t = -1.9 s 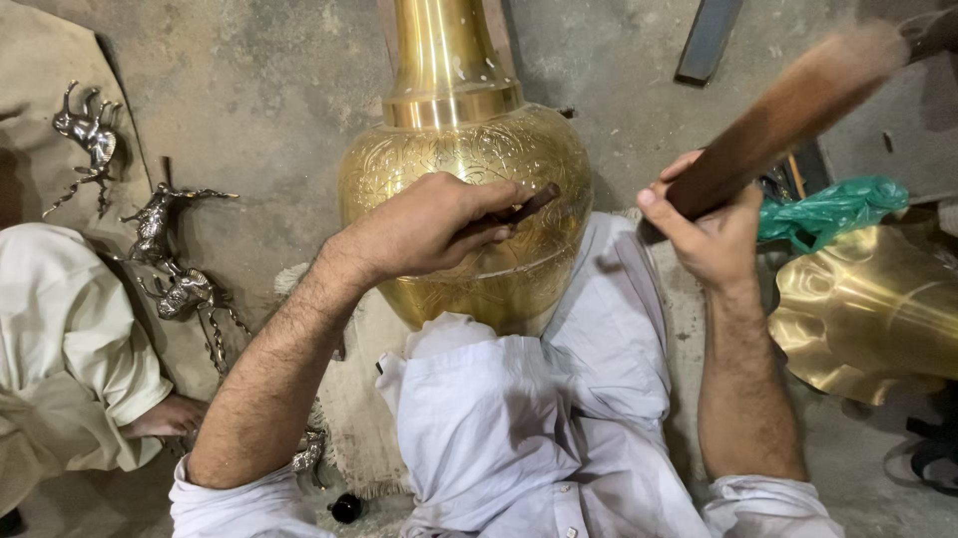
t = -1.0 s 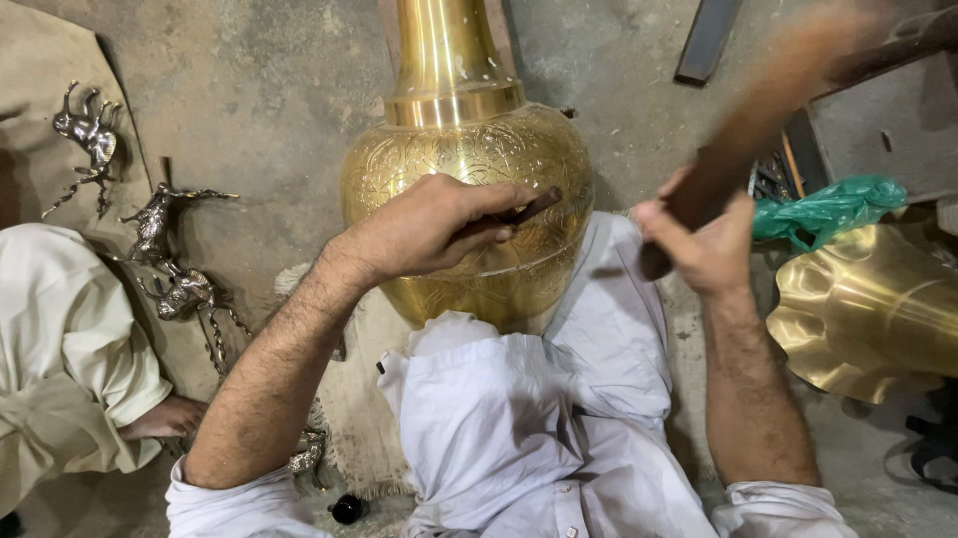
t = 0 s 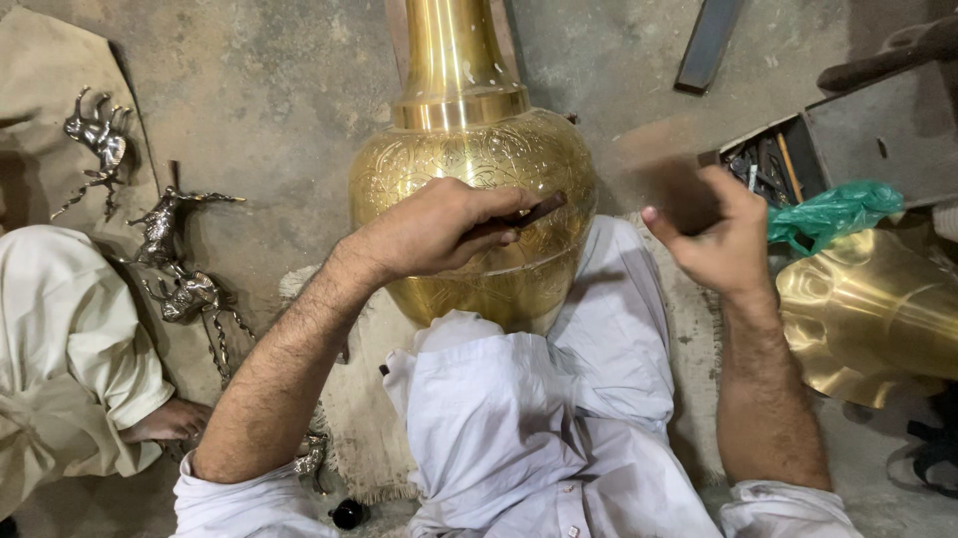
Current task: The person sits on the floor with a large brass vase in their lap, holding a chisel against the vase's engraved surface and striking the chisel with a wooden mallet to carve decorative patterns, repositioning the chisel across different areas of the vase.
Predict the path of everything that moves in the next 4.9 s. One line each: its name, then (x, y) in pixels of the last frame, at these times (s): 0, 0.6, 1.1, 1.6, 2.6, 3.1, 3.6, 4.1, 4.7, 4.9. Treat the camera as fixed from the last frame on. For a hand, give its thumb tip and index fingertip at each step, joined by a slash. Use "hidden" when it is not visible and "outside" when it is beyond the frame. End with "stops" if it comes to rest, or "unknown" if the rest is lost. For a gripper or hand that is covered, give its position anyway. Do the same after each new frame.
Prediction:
wooden mallet bar: (669, 176) (626, 205) (637, 200) (684, 195) (638, 205) (620, 221) (607, 169) (490, 91) (525, 119) (562, 115)
small metal chisel: (530, 215) (520, 222) (520, 228) (517, 229) (512, 235) (507, 246) (457, 199) (450, 213) (472, 207) (486, 197)
left hand: (517, 242)/(542, 198) (513, 245)/(531, 213) (507, 253)/(529, 224) (508, 250)/(533, 220) (500, 256)/(528, 226) (487, 270)/(521, 237) (476, 221)/(463, 201) (471, 233)/(451, 214) (481, 231)/(464, 193) (489, 228)/(477, 185)
right hand: (633, 201)/(657, 177) (640, 207)/(655, 189) (646, 214)/(660, 195) (633, 211)/(652, 191) (626, 221)/(652, 198) (651, 229)/(658, 206) (611, 220)/(630, 178) (597, 110)/(563, 43) (614, 104)/(591, 68) (643, 109)/(632, 74)

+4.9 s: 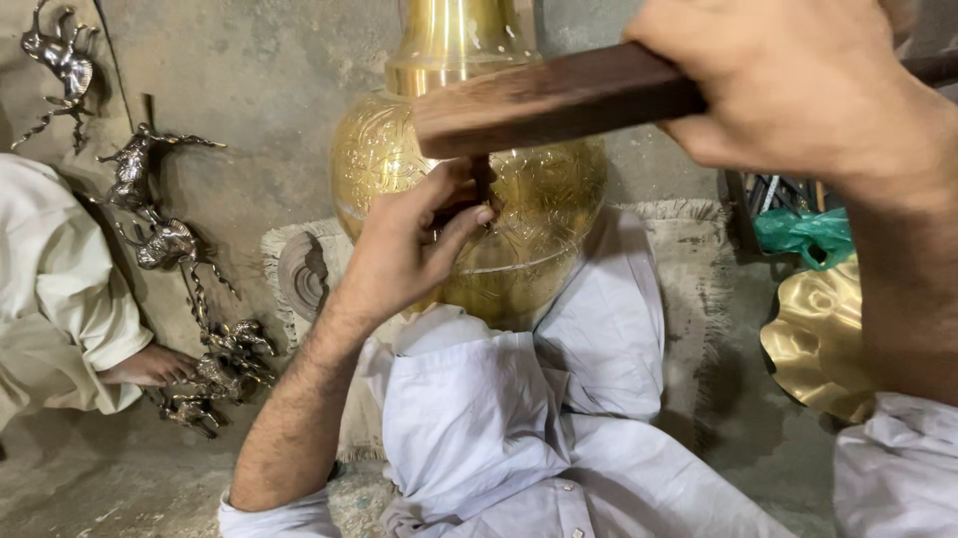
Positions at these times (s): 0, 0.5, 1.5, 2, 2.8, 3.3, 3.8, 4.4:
wooden mallet bar: (576, 97) (697, 111) (613, 274) (625, 254) (627, 248) (656, 262) (656, 244) (721, 218)
small metal chisel: (482, 182) (520, 177) (298, 214) (305, 219) (398, 197) (573, 191) (565, 219) (564, 204)
left hand: (482, 217)/(473, 168) (502, 218)/(518, 169) (324, 223)/(297, 198) (320, 226)/(296, 205) (414, 229)/(410, 197) (539, 224)/(568, 188) (526, 240)/(577, 215) (534, 227)/(566, 198)
right hand: (669, 101)/(663, 59) (663, 143)/(696, 112) (559, 271)/(588, 262) (580, 242)/(596, 236) (577, 230)/(592, 225) (582, 315)/(608, 285) (589, 289)/(612, 276) (609, 276)/(634, 269)

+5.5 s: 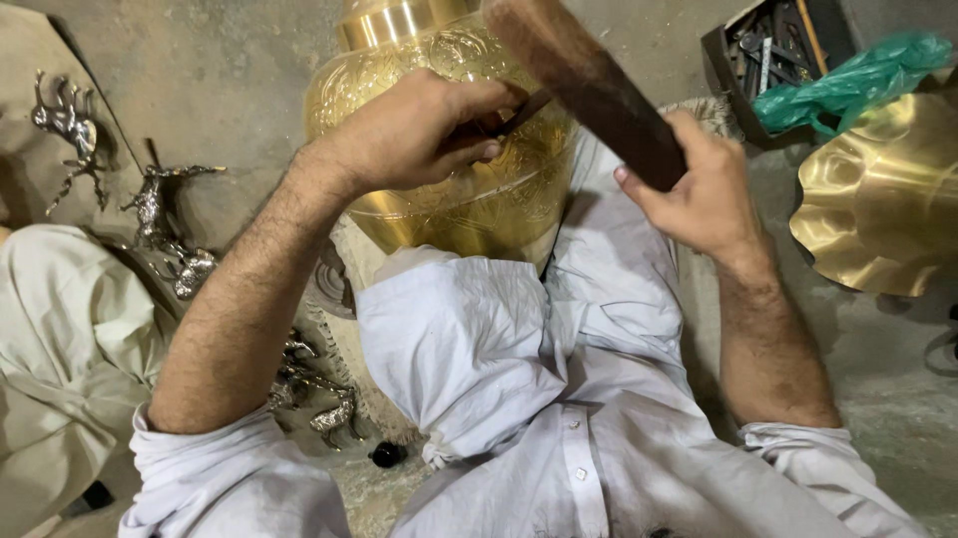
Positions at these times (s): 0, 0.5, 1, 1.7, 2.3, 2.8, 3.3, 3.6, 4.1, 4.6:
wooden mallet bar: (591, 87) (574, 90) (590, 78) (616, 98) (629, 70) (636, 62) (640, 76) (610, 101) (755, 71) (750, 77)
small metal chisel: (518, 117) (514, 123) (516, 118) (518, 118) (509, 126) (510, 125) (512, 126) (511, 130) (506, 142) (501, 147)
left hand: (499, 154)/(525, 98) (492, 157)/(513, 109) (495, 157)/(519, 103) (499, 156)/(524, 101) (491, 160)/(515, 113) (493, 156)/(516, 113) (497, 168)/(518, 120) (494, 165)/(513, 127) (490, 171)/(512, 131) (487, 175)/(518, 129)
right hand: (616, 162)/(641, 124) (601, 161)/(634, 124) (600, 150)/(630, 115) (600, 153)/(628, 118) (597, 155)/(629, 118) (604, 165)/(635, 128) (600, 169)/(629, 132) (597, 180)/(628, 153) (621, 162)/(656, 135) (607, 171)/(638, 143)

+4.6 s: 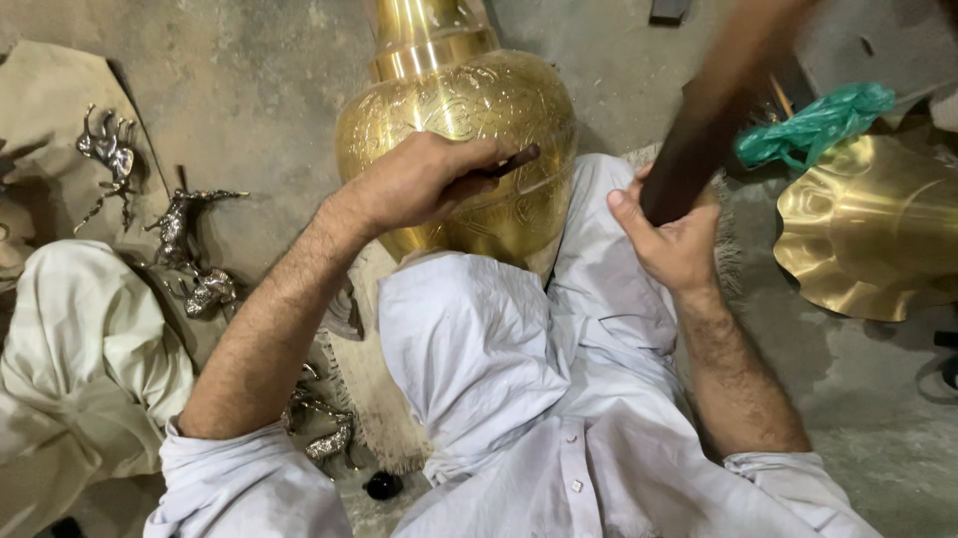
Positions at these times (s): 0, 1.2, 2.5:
wooden mallet bar: (721, 105) (681, 109) (577, 121)
small metal chisel: (507, 164) (499, 171) (432, 160)
left hand: (494, 189)/(523, 149) (488, 196)/(510, 158) (456, 172)/(435, 159)
right hand: (602, 186)/(629, 162) (596, 191)/(622, 168) (620, 165)/(631, 127)

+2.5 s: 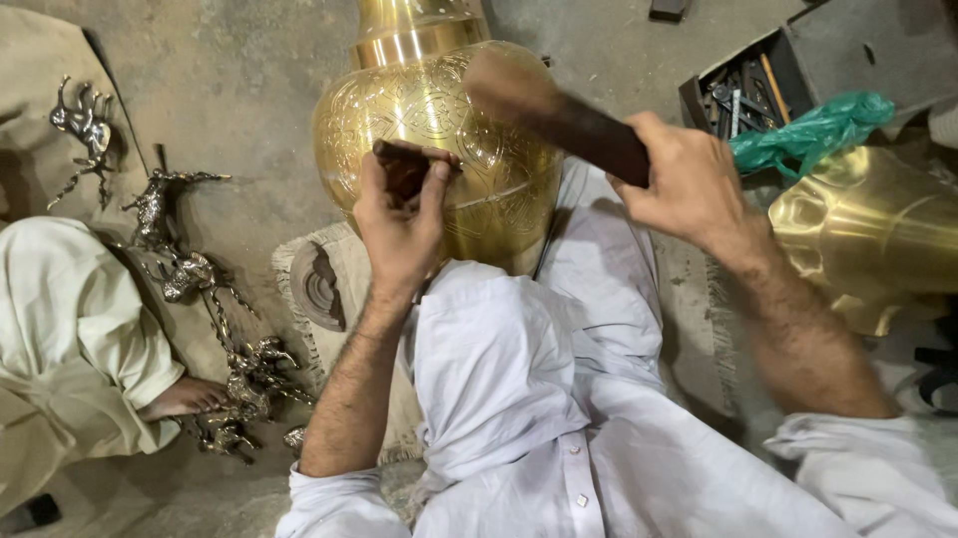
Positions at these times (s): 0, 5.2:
wooden mallet bar: (566, 120) (452, 105)
small metal chisel: (415, 154) (452, 165)
left hand: (439, 168)/(417, 154) (464, 180)/(452, 146)
right hand: (608, 168)/(621, 129) (579, 92)/(548, 51)

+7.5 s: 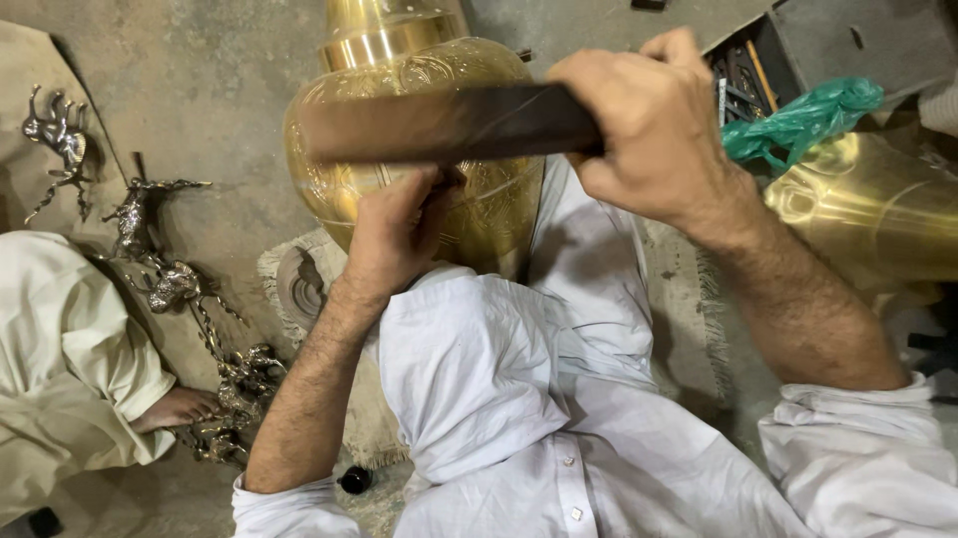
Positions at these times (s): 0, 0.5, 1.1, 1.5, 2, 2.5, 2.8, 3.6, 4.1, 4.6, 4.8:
wooden mallet bar: (457, 123) (501, 93) (542, 122) (645, 124) (621, 172) (659, 194) (666, 203) (638, 192) (579, 212) (571, 202) (568, 201)
small metal chisel: (448, 175) (457, 167) (472, 167) (493, 173) (512, 182) (513, 189) (513, 194) (515, 191) (517, 195) (510, 199) (508, 200)
left hand: (446, 197)/(449, 160) (451, 197)/(459, 159) (464, 194)/(484, 152) (471, 194)/(504, 158) (481, 199)/(518, 172) (481, 194)/(519, 178) (478, 197)/(515, 187) (487, 197)/(522, 183) (487, 197)/(516, 186) (487, 206)/(514, 195) (482, 207)/(514, 192)
right hand: (571, 131)/(563, 95) (573, 138)/(584, 101) (589, 163)/(601, 135) (593, 171)/(613, 151) (580, 198)/(608, 179) (574, 200)/(602, 190) (557, 207)/(576, 207) (556, 219)/(587, 207) (548, 219)/(578, 205) (550, 217)/(566, 214) (552, 218)/(575, 208)

